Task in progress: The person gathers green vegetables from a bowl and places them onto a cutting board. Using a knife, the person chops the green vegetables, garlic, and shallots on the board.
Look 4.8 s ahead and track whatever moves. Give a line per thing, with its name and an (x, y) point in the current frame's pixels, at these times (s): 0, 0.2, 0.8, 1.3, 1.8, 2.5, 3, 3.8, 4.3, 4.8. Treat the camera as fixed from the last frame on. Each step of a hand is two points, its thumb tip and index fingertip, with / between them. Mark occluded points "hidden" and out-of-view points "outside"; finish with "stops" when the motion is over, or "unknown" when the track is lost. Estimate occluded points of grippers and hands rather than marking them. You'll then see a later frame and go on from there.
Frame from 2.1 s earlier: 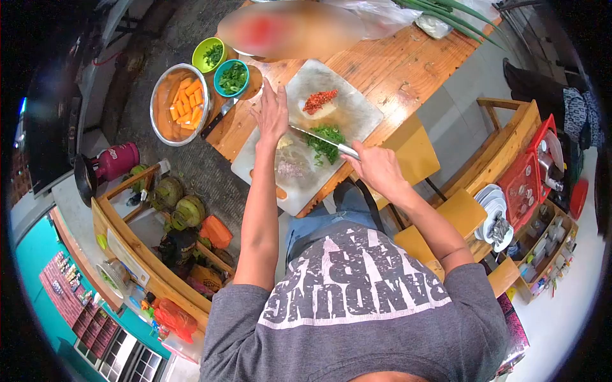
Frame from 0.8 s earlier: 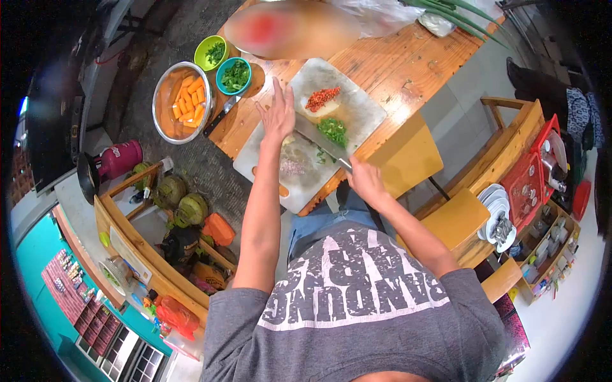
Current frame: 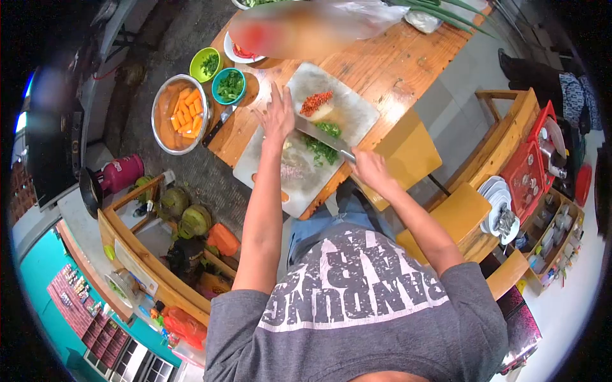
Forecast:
steel cleaver: (328, 139) (328, 139) (338, 132) (334, 131) (327, 144) (333, 121) (326, 155) (327, 158) (327, 154) (340, 125)
left hand: (285, 91)/(266, 82) (286, 92)/(266, 84) (284, 96)/(264, 87) (279, 92)/(255, 87) (275, 98)/(252, 91) unknown
right hand: (349, 161)/(354, 155) (349, 161)/(353, 156) (360, 143)/(366, 130) (351, 142)/(358, 132) (350, 155)/(359, 150) (353, 131)/(361, 120) (346, 172)/(356, 168) (339, 185)/(344, 187) (344, 181)/(352, 182) (363, 141)/(374, 131)

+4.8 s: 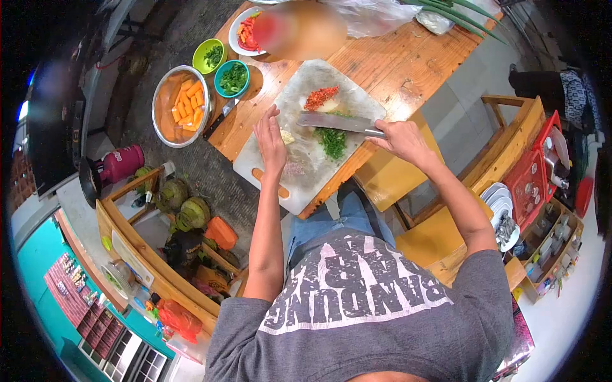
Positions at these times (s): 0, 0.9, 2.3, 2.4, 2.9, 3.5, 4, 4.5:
steel cleaver: (346, 123) (366, 135) (352, 149) (351, 151) (352, 151) (348, 147) stops
left hand: (272, 118)/(273, 107) (280, 116)/(282, 105) (219, 95)/(213, 88) (205, 66)/(204, 59) (214, 60)/(214, 43) (203, 53)/(205, 45) (198, 49)/(192, 46) (194, 51)/(188, 49)
right hand: (370, 141)/(381, 131) (392, 157)/(405, 154) (386, 161)/(400, 152) (385, 164)/(399, 155) (388, 166)/(401, 159) (384, 166)/(399, 159) stops

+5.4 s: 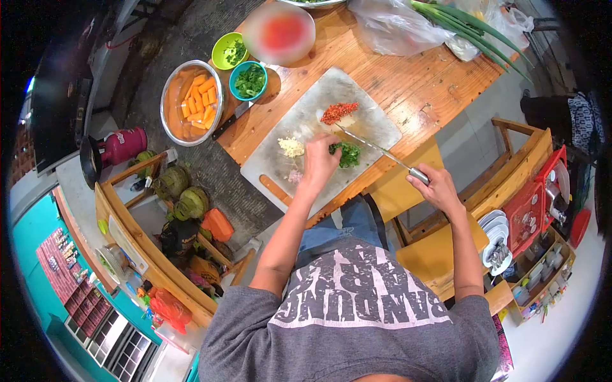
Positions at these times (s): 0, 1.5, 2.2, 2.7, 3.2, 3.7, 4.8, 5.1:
steel cleaver: (377, 148) (378, 153) (339, 171) (366, 170) (339, 158) (340, 157) (349, 160) (352, 157)
left hand: (339, 149)/(337, 140) (329, 160)/(330, 148) (311, 167)/(313, 153) (340, 156)/(337, 153) (296, 115)/(294, 108) (329, 81)/(317, 63) (343, 95)/(332, 71) (343, 96)/(331, 71)
right hand: (408, 178)/(419, 176) (401, 174)/(412, 173) (359, 199)/(362, 203) (384, 204)/(383, 211) (359, 188)/(366, 187) (351, 182)/(366, 180) (371, 185)/(374, 182) (373, 184)/(375, 180)

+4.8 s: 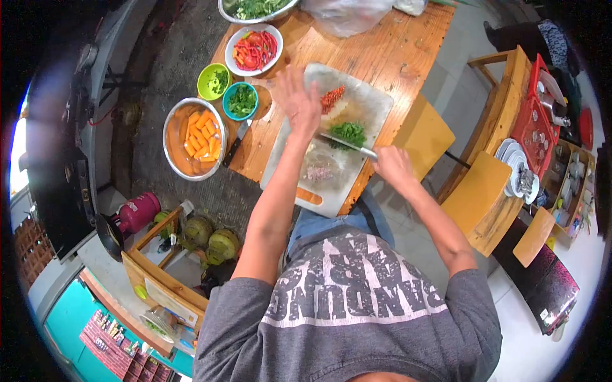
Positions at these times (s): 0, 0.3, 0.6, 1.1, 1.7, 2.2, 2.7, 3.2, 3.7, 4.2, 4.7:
steel cleaver: (348, 144) (349, 141) (345, 138) (343, 136) (343, 116) (354, 114) (358, 116) (351, 110) (352, 119) (359, 110) (361, 111)
left hand: (317, 85)/(299, 68) (317, 86)/(298, 69) (309, 87)/(289, 71) (290, 98)/(269, 87) (297, 197)/(278, 195) (338, 191)/(295, 194) (325, 200)/(291, 207) (316, 207)/(290, 224) (307, 212)/(285, 228) (310, 211)/(290, 219) (311, 210)/(290, 219)
right hand: (378, 160)/(379, 156) (379, 159)/(379, 155) (381, 151)/(380, 146) (375, 143)/(378, 132) (376, 101)/(375, 92) (384, 102)/(384, 94) (389, 100)/(379, 95) (384, 92)/(375, 85) (383, 99)/(373, 93) (390, 93)/(377, 86) (397, 101)/(386, 93)

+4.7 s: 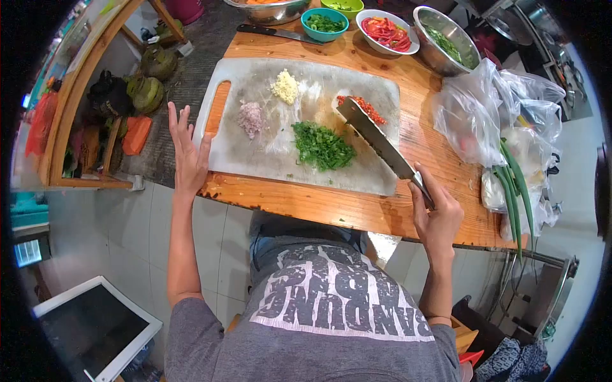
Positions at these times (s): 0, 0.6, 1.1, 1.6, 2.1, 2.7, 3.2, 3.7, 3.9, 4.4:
steel cleaver: (379, 143) (372, 138) (377, 153) (381, 153) (358, 157) (326, 182) (340, 171) (348, 135) (346, 125) (340, 130)
left hand: (208, 131)/(189, 103) (231, 162)/(185, 107) (239, 175)/(189, 107) unknown
right hand: (414, 186)/(419, 165) (407, 187)/(413, 164) (414, 202)/(419, 179) (416, 199)/(422, 178) (402, 201)/(405, 178) (379, 208)/(375, 185) (390, 201)/(388, 179) (398, 169)/(395, 145) (394, 153)/(392, 132) (394, 152)/(387, 130)

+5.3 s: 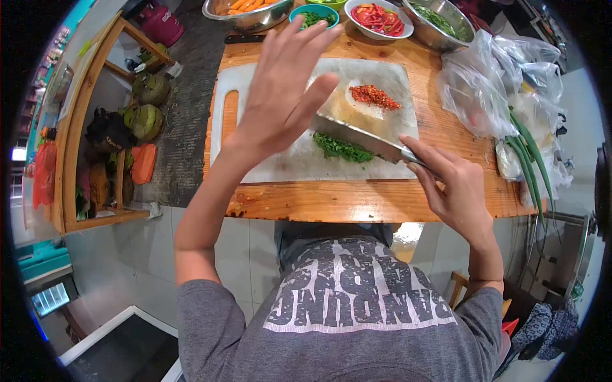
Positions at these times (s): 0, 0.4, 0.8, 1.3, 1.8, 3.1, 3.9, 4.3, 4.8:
steel cleaver: (361, 138) (365, 139) (362, 143) (363, 143) (356, 133) (372, 111) (369, 125) (367, 123) (401, 166)
left hand: (339, 82)/(331, 33) (371, 78)/(353, 37) (373, 81)/(352, 37) (373, 77)/(352, 33) (346, 64)/(326, 34) (350, 190)/(355, 180) (213, 131)/(209, 116) (220, 149)/(204, 123) (235, 156)/(224, 130)
right hand: (416, 168)/(406, 137) (410, 166)/(398, 134) (399, 171)/(392, 142) (397, 172)/(391, 141) (394, 160)/(389, 135) (419, 149)/(423, 134) (416, 151)/(416, 134) (414, 140)/(412, 123) (452, 177)/(447, 157)

